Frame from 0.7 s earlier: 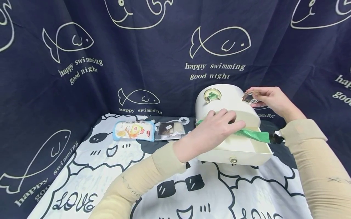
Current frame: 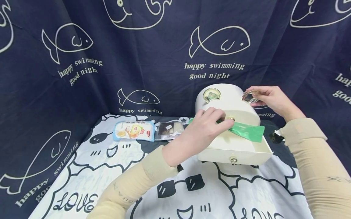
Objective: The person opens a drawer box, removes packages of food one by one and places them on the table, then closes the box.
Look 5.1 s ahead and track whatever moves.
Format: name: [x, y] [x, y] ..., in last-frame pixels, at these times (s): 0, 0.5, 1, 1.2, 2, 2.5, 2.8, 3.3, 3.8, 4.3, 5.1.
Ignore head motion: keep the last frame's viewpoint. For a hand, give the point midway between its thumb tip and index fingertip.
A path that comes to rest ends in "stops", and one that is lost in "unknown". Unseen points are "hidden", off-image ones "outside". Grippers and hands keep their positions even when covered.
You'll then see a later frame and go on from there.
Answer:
green food packet: [231, 128] [223, 130] [208, 129] [201, 130] [181, 134] [173, 136] [171, 138] [170, 141] [169, 145] stops
left hand: [229, 124] [219, 126] [205, 127] [199, 129] [179, 134] [172, 136] [171, 139] [171, 143] [173, 146] [175, 145] [176, 146]

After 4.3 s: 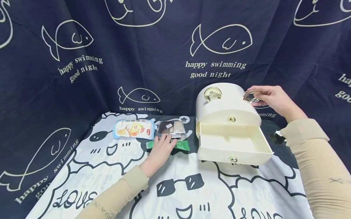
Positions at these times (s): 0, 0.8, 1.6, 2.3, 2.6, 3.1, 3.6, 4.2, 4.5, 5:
green food packet: [169, 145] [170, 147] [170, 151] [169, 153] stops
left hand: [175, 144] [177, 145] [177, 152] [175, 157] [174, 158] [173, 159] [174, 163] [184, 162] [190, 160] [203, 160]

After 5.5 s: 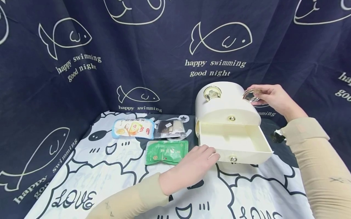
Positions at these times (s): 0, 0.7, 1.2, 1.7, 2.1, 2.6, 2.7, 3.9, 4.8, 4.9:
wide cream drawer with gold knob: [234, 147] [234, 147] [233, 147] [233, 147] [233, 146] [232, 142] [232, 142] [229, 135] [228, 132] [228, 132]
left hand: [216, 160] [235, 162] [241, 163] [241, 162] [240, 160] [241, 157] [240, 157] [236, 146] [235, 139] [234, 138]

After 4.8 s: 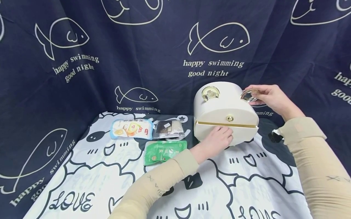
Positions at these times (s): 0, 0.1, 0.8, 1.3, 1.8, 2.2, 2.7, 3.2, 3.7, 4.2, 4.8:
left hand: [233, 138] [233, 137] [231, 135] [231, 135] [232, 135] [232, 141] [231, 149] stops

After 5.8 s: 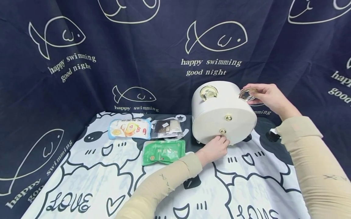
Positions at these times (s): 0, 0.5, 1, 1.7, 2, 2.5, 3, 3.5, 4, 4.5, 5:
curved-base cream drawer with gold knob: [221, 141] [221, 140] [221, 141] [221, 142] [221, 141] [221, 141] [221, 141] [222, 142] [222, 143] [223, 146] [225, 150]
left hand: [228, 146] [228, 146] [228, 147] [228, 149] [227, 146] [228, 145] [228, 144] [230, 146] [230, 148] [232, 153] [235, 161]

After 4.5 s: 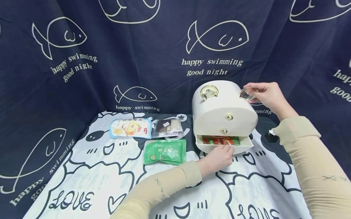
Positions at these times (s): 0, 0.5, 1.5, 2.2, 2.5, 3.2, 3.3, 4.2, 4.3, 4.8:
curved-base cream drawer with gold knob: [224, 145] [226, 149] [227, 153] stops
red and green food packet: [222, 141] [222, 141] [222, 141] [222, 141] [222, 141] [222, 141] [222, 141] [224, 147] stops
left hand: [233, 153] [236, 160] [238, 169] [234, 173] [235, 176] [229, 150] [229, 151] [231, 153] [232, 153] [233, 151]

